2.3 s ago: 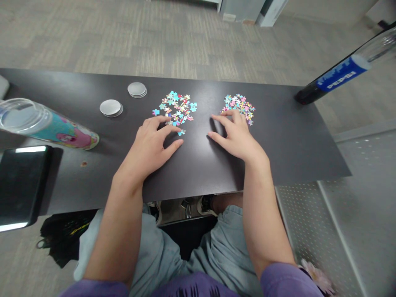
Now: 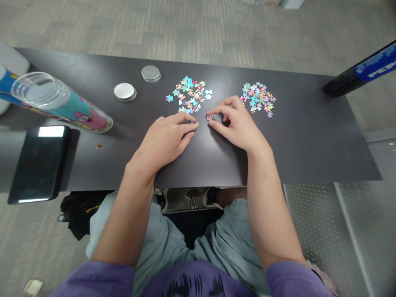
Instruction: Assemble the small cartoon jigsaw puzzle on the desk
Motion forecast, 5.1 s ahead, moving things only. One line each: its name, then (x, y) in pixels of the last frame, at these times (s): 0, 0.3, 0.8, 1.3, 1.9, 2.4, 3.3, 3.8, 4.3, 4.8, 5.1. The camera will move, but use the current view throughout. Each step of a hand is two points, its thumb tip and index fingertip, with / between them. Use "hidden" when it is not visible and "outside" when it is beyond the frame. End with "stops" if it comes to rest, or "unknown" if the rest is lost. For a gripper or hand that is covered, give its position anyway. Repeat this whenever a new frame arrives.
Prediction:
teal corner puzzle piece: hidden (187, 126) (175, 118) (163, 109) stops
pink and white puzzle piece: (210, 118) (210, 117) (209, 117) hidden hidden hidden (213, 107) stops
white patterned puzzle piece: hidden hidden hidden (183, 116) (190, 142) (190, 145) stops
orange and pink edge puzzle piece: hidden hidden hidden hidden hidden hidden (187, 102) (187, 102) (184, 115) (185, 114) (188, 115)
dark blue and white puzzle piece: hidden hidden hidden hidden hidden hidden (183, 104) (183, 104) (183, 104) (182, 104) (172, 113)
left hand: (191, 133)/(199, 131) (189, 131)/(193, 126) (186, 130)/(186, 114) (186, 136)/(188, 121) (190, 163)/(191, 149) (174, 136)/(177, 121) (185, 142)/(188, 122) (182, 139)/(178, 121) (182, 145)/(182, 121) (183, 145)/(179, 121) (179, 141)/(180, 121)
right hand: (208, 122)/(205, 117) (209, 123)/(206, 113) (210, 125)/(205, 116) (200, 129)/(194, 112) (200, 126)/(198, 100) (191, 120)/(189, 99) (178, 137)/(179, 112) (179, 135)/(188, 105) (181, 134)/(176, 118) (174, 130)/(175, 104) (173, 129)/(163, 115)

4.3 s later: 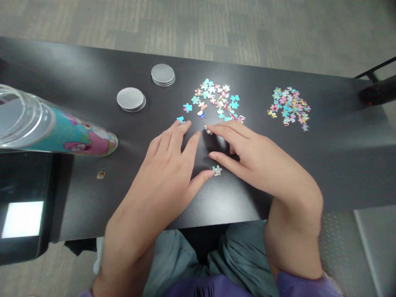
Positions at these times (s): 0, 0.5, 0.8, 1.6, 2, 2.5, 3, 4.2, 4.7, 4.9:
white patterned puzzle piece: (217, 170) (217, 170) (217, 170) (217, 170) (217, 170) (215, 167) (229, 170) (241, 168) (234, 169) (234, 170)
orange and pink edge puzzle piece: (208, 130) (208, 129) (211, 130) (217, 132) (227, 154) (232, 158) (226, 152) (224, 163) stops
dark blue and white puzzle piece: (201, 114) (202, 114) (191, 128) hidden hidden hidden hidden hidden hidden hidden
left hand: (205, 167)/(203, 136) (206, 167)/(200, 136) (202, 164)/(201, 137) (191, 159)/(200, 150) (189, 153)/(187, 145) (213, 170)/(209, 161) (222, 170)/(220, 163) (212, 156)/(216, 155) (217, 160)/(220, 159) (217, 160)/(218, 158)
right hand: (206, 156)/(196, 134) (196, 150)/(193, 115) (198, 152)/(182, 131) (214, 136)/(215, 134) (220, 149)/(235, 150) (233, 164)/(233, 153) (226, 154)/(228, 150) (230, 174)/(238, 163) (225, 172)/(233, 163) (225, 172)/(232, 163)

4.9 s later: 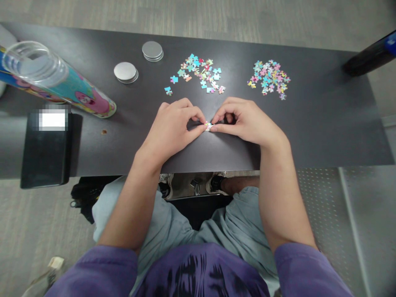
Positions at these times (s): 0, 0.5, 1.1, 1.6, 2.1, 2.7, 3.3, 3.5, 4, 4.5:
yellow-green edge puzzle piece: hidden hidden hidden hidden (229, 94) (201, 114) (193, 123) stops
left hand: (201, 126)/(203, 125) (209, 129)/(207, 126) (210, 126)/(208, 126) (170, 109)/(171, 109) (178, 127)/(174, 125) (197, 118)/(198, 111) (193, 126)/(193, 122) (187, 124)/(186, 120) (177, 129)/(174, 125) (174, 128)/(174, 127)
right hand: (205, 131)/(213, 127) (222, 111)/(225, 112) (218, 74)/(217, 71) (224, 68)/(216, 67) (223, 99)/(232, 95) (214, 120)/(219, 114) (210, 120)/(218, 109) (214, 84)/(223, 81) (223, 78)/(228, 79) (198, 85)/(197, 76)

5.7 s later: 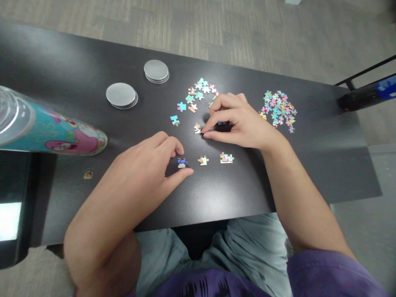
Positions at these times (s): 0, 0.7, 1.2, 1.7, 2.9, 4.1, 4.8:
white and brown edge puzzle piece: (197, 128) (210, 149) (211, 150) (207, 155) (210, 158) stops
yellow and pink edge puzzle piece: hidden hidden hidden hidden (213, 111) (208, 107) (205, 119)
left hand: (185, 166)/(180, 159) (197, 163)/(196, 162) (193, 157)/(191, 156) (195, 157)/(193, 156) (196, 158)/(195, 157) (195, 157)/(199, 161) (195, 158)/(198, 160)
right hand: (203, 134)/(203, 133) (210, 152)/(211, 144) (209, 156)/(211, 148) (208, 163)/(211, 153) (217, 148)/(216, 152) (212, 107)/(207, 108) (204, 121)/(206, 114)

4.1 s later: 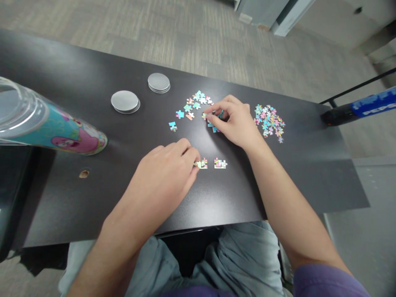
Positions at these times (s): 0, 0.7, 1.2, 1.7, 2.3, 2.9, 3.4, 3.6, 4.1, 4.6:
yellow and pink edge puzzle piece: (205, 116) (201, 127) (203, 138) (211, 163) stops
left hand: (190, 161)/(194, 166) (191, 162)/(193, 165) (190, 162)/(192, 164) (189, 160)/(190, 162) (192, 165)/(193, 163) stops
right hand: (208, 116)/(203, 116) (200, 129)/(202, 122) (202, 141)/(208, 138) (214, 164)/(212, 159) (214, 164)/(210, 161) (213, 164)/(216, 160) (213, 164)/(213, 160) (213, 162)/(212, 159) (208, 161)/(213, 157) (215, 130)/(222, 126)

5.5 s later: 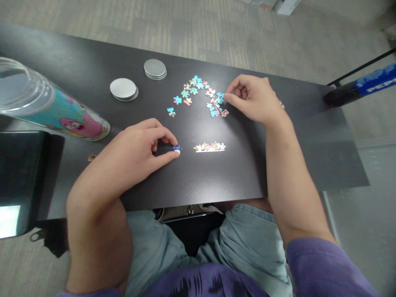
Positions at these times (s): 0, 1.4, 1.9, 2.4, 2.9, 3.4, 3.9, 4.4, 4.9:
red and white puzzle piece: (205, 84) (201, 100) (201, 101) (201, 101) (201, 101) (193, 117) (197, 116) (198, 123) (195, 128)
right hand: (224, 98)/(227, 98) (203, 100)/(201, 94) (221, 96)/(226, 99) (217, 109)/(222, 106) (203, 105)/(200, 101) (196, 118)/(191, 116) (198, 110)/(191, 118) (190, 119)/(204, 123) (195, 131)/(195, 128)

